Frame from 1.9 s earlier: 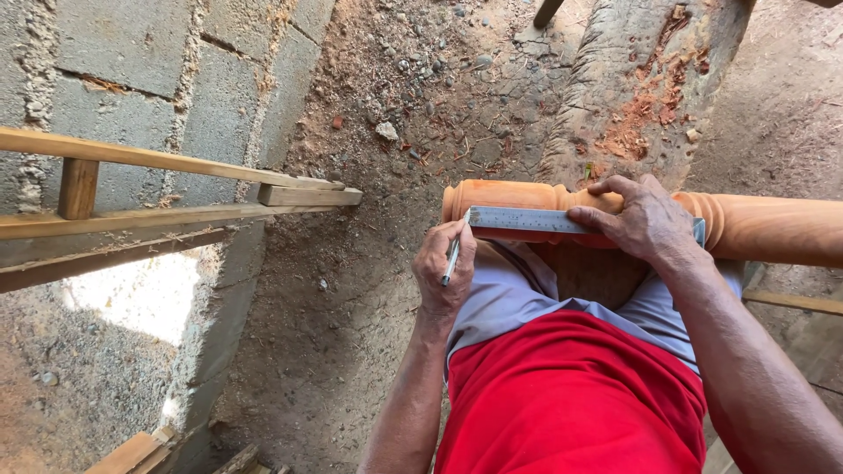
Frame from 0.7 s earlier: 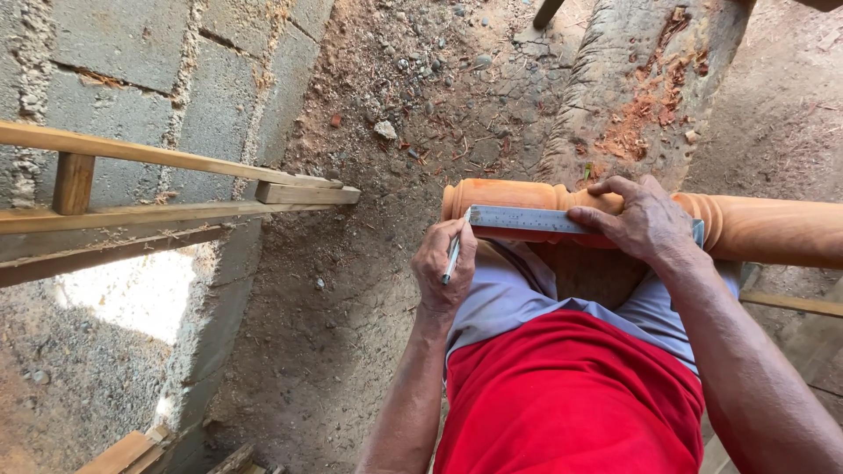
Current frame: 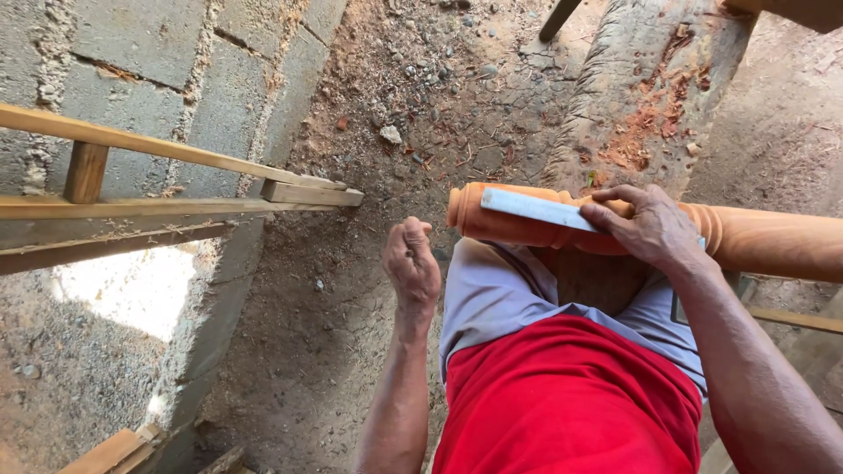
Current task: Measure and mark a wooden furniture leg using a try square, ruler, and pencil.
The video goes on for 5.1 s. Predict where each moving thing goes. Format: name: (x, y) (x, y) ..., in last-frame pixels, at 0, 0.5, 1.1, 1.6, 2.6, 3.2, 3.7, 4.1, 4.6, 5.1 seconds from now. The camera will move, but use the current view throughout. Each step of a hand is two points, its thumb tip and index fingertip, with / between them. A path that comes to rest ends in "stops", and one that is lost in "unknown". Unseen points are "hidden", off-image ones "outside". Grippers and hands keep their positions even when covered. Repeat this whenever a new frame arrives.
turned wooden furniture leg: (663, 229) (667, 223) (667, 209) (665, 223) (661, 212) (651, 215) stops
metal try square: (594, 220) (599, 182) (583, 192) (536, 185) (535, 158) (533, 152) (525, 154) stops
white pencil: (411, 248) hidden hidden (504, 258) (504, 236) stops
left hand: (415, 226)/(429, 231) (625, 266)/(602, 233) (582, 233)/(579, 229) (527, 237)/(536, 234) (534, 217)/(536, 220) (513, 215)/(519, 215) stops
right hand: (585, 212)/(597, 197) (607, 182)/(606, 191) (615, 169)/(612, 177) (582, 251)/(587, 184) (593, 233)/(579, 158) (568, 239)/(557, 156) (518, 206)/(532, 152) (517, 207)/(521, 159) stops

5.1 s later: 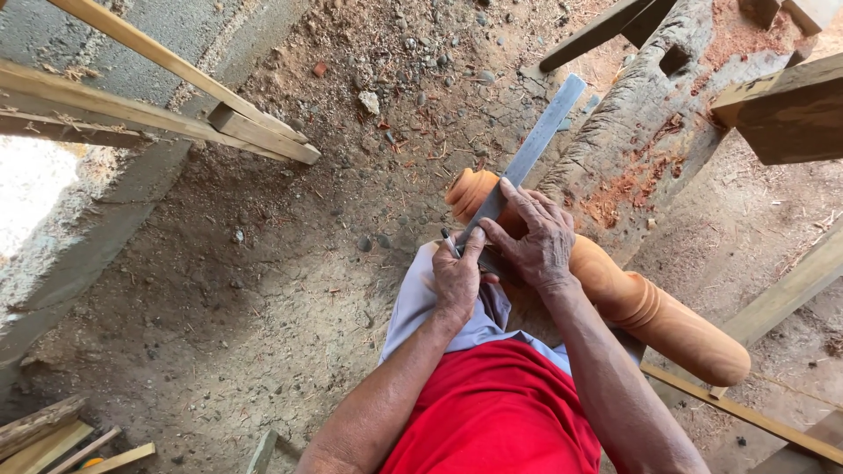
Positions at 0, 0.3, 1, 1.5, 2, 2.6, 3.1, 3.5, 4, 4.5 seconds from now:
white pencil: (452, 246) (451, 246) (450, 246) (388, 240) (459, 223) (462, 225) (463, 222) (461, 222) (464, 219) (464, 215)
left hand: (477, 230)/(483, 235) (477, 231)/(483, 234) (477, 231)/(483, 237) (395, 222)/(427, 226) (476, 214)/(471, 207) (476, 217)/(474, 209) (477, 212)/(476, 204) stops

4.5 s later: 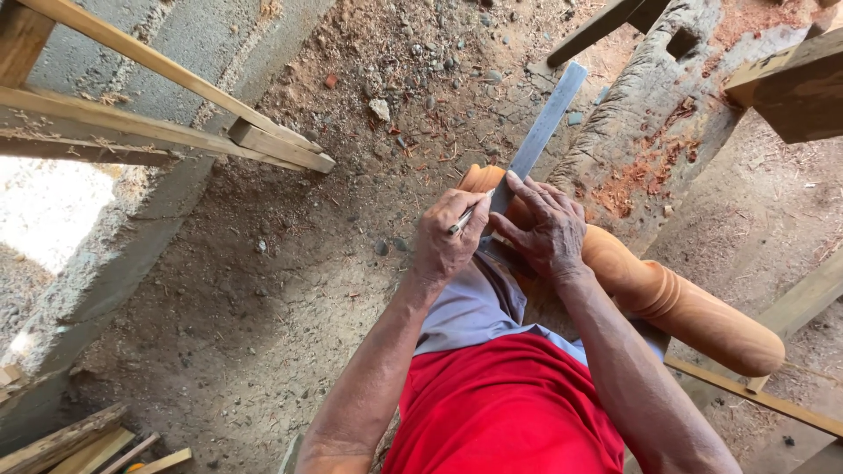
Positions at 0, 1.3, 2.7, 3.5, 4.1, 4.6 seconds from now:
turned wooden furniture leg: (618, 267) (617, 263) (583, 280) (597, 298) stops
metal try square: (520, 167) (334, 153) (325, 123) (462, 166) (611, 253) (560, 258)
white pencil: (470, 212) (313, 270) (301, 262) (390, 265) hidden hidden
left hand: (484, 203)/(482, 199) (317, 231)/(322, 238) (300, 220)/(303, 227) (417, 244)/(421, 249) (543, 330)/(546, 295) (495, 199)/(488, 180)
right hand: (493, 222)/(515, 175) (501, 229)/(526, 174) (541, 296)/(558, 243) (524, 292)/(569, 245) (608, 238)/(581, 228) (570, 252)/(556, 262)

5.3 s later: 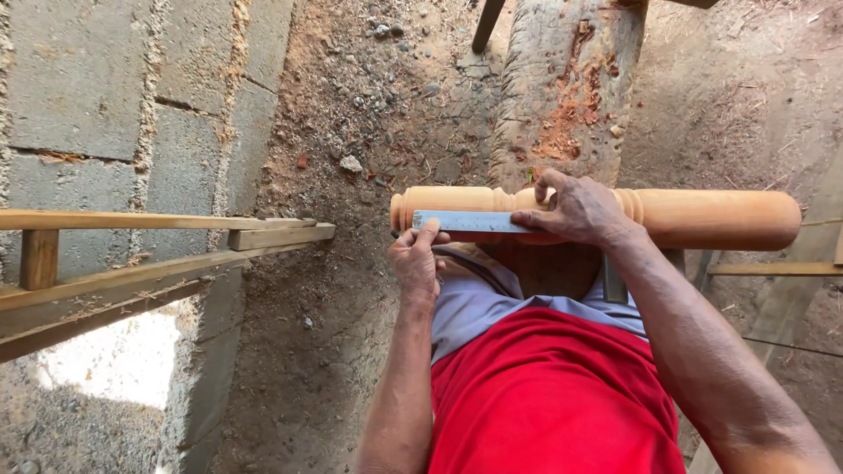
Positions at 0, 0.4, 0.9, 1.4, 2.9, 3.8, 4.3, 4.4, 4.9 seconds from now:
white pencil: (414, 244) (417, 246) (416, 248) (416, 249) (385, 252) (405, 247) (407, 247) (408, 248) (377, 255)
left hand: (433, 224)/(436, 235) (435, 224)/(438, 238) (435, 223)/(437, 235) (436, 222)/(437, 235) (374, 245)/(391, 235) (415, 232)/(410, 227) (416, 232)/(411, 227) (417, 232)/(411, 227) (382, 240)/(391, 240)
right hand: (518, 221)/(543, 205) (517, 219)/(533, 196) (519, 219)/(536, 195) (518, 217)/(538, 194) (524, 214)/(541, 191) (526, 218)/(545, 191) (527, 217)/(545, 190) (526, 217)/(545, 189) (532, 208)/(546, 185)

